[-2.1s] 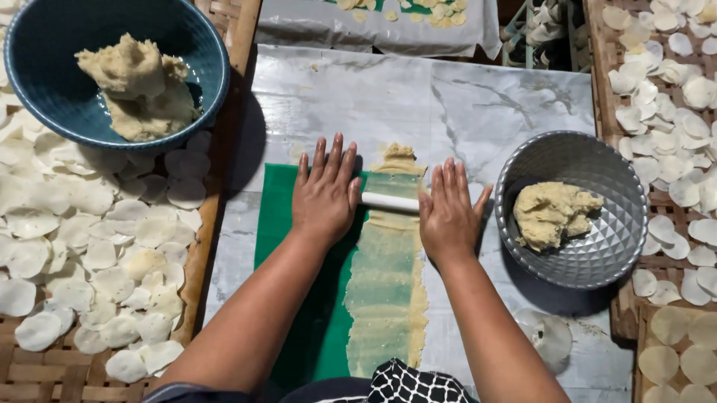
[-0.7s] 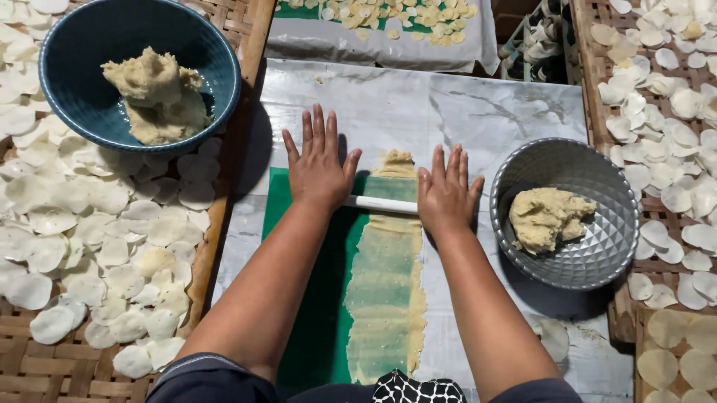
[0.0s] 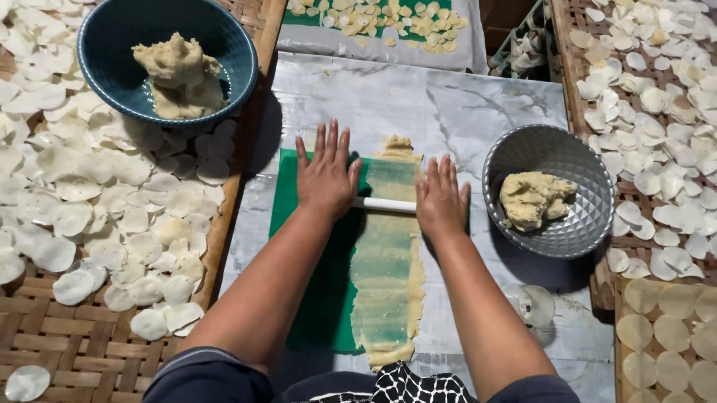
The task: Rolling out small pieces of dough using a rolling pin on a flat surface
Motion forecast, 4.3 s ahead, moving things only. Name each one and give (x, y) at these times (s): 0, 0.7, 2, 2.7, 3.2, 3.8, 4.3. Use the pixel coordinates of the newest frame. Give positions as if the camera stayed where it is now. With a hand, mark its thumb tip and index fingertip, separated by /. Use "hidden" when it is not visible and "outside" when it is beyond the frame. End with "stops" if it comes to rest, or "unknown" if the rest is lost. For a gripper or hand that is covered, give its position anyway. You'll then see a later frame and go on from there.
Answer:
white rolling pin: (387, 205) (385, 209) (386, 285) (387, 330) (388, 338) (386, 365) (387, 372)
left hand: (361, 163)/(345, 131) (353, 182)/(345, 151) (357, 250)/(342, 212) (351, 310)/(343, 268) (355, 308)/(343, 267) (356, 372)/(355, 334) (331, 375)/(341, 356)
right hand: (420, 182)/(433, 160) (416, 192)/(437, 168) (425, 258)/(444, 233) (430, 314)/(450, 287) (433, 312)/(450, 284) (427, 359)/(440, 325) (435, 383)/(429, 358)

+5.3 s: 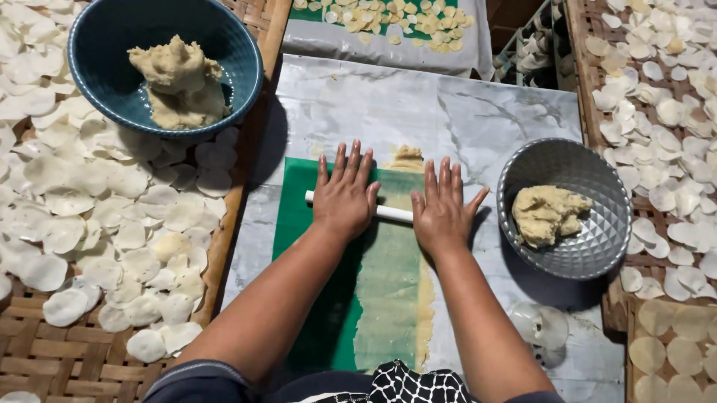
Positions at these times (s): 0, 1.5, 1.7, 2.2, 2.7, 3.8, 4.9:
white rolling pin: (381, 210) (390, 199) (389, 195) (391, 176) (393, 163) (352, 252) (357, 258)
small piece of yellow dough: (406, 156) (406, 156) (406, 156) (406, 156) (406, 156) (406, 156) (445, 135)
left hand: (379, 184)/(369, 152) (369, 172)/(353, 139) (368, 161)/(352, 131) (370, 115)/(350, 92) (345, 162)/(352, 152) (311, 286)/(314, 262) (311, 290)/(320, 265)
right hand: (414, 192)/(431, 164) (421, 186)/(447, 157) (421, 176)/(445, 150) (437, 129)/(459, 113) (462, 315)/(467, 290) (580, 224)/(592, 200) (459, 118)/(456, 115)

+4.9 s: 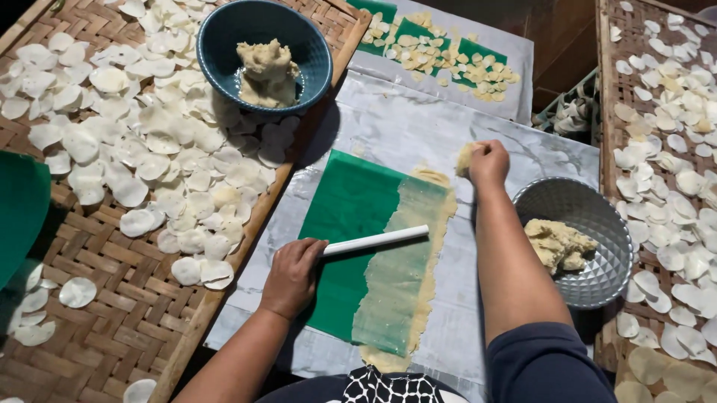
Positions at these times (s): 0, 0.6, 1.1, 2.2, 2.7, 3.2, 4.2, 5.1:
white rolling pin: (361, 243) (363, 227) (357, 263) (351, 311) (345, 328) (362, 292) (365, 291) (364, 280)
small piece of yellow dough: (465, 159) (361, 297) (344, 310) (354, 297) (355, 292) (359, 286) (359, 278) (356, 271)
left hand: (313, 262)/(327, 240) (318, 249)/(322, 234) (306, 262)/(313, 255) (320, 293)/(322, 260) (302, 319)/(316, 292) (325, 281)/(333, 262) (343, 260)/(341, 229) (338, 252)/(338, 221)
right hand: (481, 148)/(479, 146) (372, 293)/(377, 276) (404, 309)/(407, 295) (387, 311)/(407, 285) (378, 352)/(386, 323) (395, 318)/(395, 290) (395, 289)/(419, 267) (378, 294)/(398, 264)

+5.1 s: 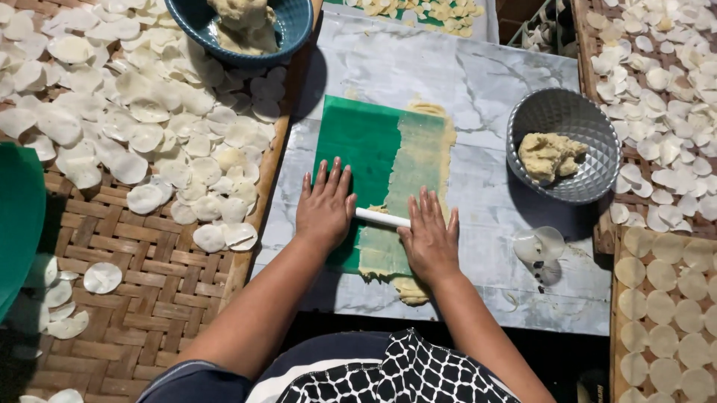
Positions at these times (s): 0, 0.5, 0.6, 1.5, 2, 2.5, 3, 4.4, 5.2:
white rolling pin: (383, 218) (385, 214) (386, 228) (380, 246) (382, 212) (382, 214) (383, 234) (378, 193) (385, 241)
left hand: (354, 197)/(348, 169) (359, 192)/(350, 165) (354, 221)/(350, 190) (332, 241)/(337, 234) (352, 210)/(350, 180) (353, 210)/(351, 179) (357, 228)/(356, 197) (356, 162)/(342, 133) (356, 246)/(354, 212)
right hand: (399, 228)/(412, 198) (399, 217)/(415, 186) (398, 243)/(415, 211) (419, 257)/(418, 242) (405, 228)/(415, 196) (401, 225)/(420, 195) (403, 240)/(411, 213) (398, 175)/(424, 153) (411, 260)/(419, 229)

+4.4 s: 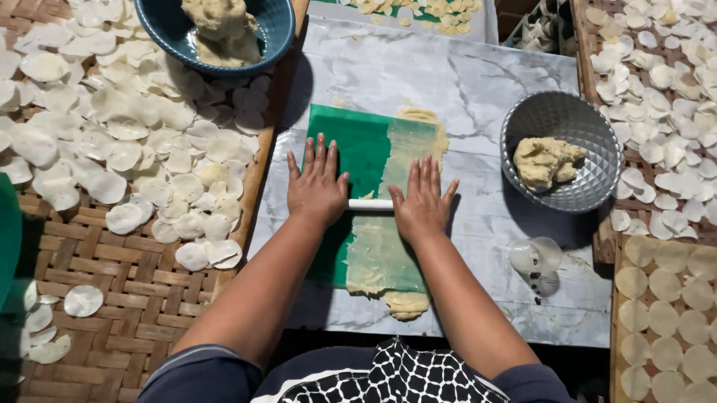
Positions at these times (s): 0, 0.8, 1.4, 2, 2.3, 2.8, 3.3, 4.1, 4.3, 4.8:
white rolling pin: (371, 205) (377, 255) (371, 251) (309, 227) (300, 220) (357, 198) (357, 200) (361, 186) (361, 180) (367, 186)
small piece of yellow dough: (407, 305) (407, 305) (424, 303) (373, 176) (367, 177) (367, 177) (367, 177) (362, 170) stops
left hand: (347, 174)/(333, 145) (348, 261)/(346, 226) (327, 260)/(333, 248) (270, 260)/(266, 246) (264, 251)/(261, 237) (327, 200)/(330, 180) (331, 200)/(327, 170) (324, 180)/(327, 172) (335, 175)/(333, 144) (343, 174)/(338, 144)
right hand: (391, 186)/(417, 163) (405, 274)/(413, 242) (430, 313)/(424, 303) (379, 186)/(378, 183) (397, 178)/(390, 180) (394, 186)/(399, 166) (386, 202)/(401, 176) (392, 203)/(389, 182) (378, 193)/(397, 160) (383, 189)/(404, 164)

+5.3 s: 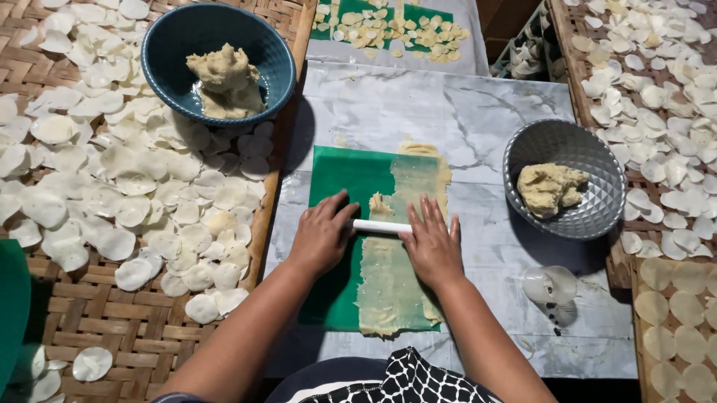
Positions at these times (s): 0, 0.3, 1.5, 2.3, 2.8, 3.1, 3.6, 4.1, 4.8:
white rolling pin: (381, 226) (385, 220) (387, 205) (389, 210) (380, 243) (383, 232) (384, 230) (383, 213) (394, 218)
small piece of yellow dough: (381, 206) (381, 205) (383, 191) (380, 185) (383, 197) (383, 197) (383, 197) (380, 195) (381, 189)
left hand: (353, 232)/(357, 205) (351, 218)/(357, 208) (368, 193)/(362, 163) (363, 195)/(356, 170) (352, 230)/(348, 200) (354, 211)/(348, 184) (359, 218)/(350, 188) (363, 191)/(354, 164) (351, 200)/(342, 167)
right hand: (400, 231)/(409, 204) (411, 230)/(408, 212) (407, 200)/(422, 178) (420, 204)/(430, 185) (408, 245)/(422, 218) (410, 220)/(425, 194) (407, 223)/(425, 198) (405, 211)/(420, 186) (408, 236)/(409, 206)

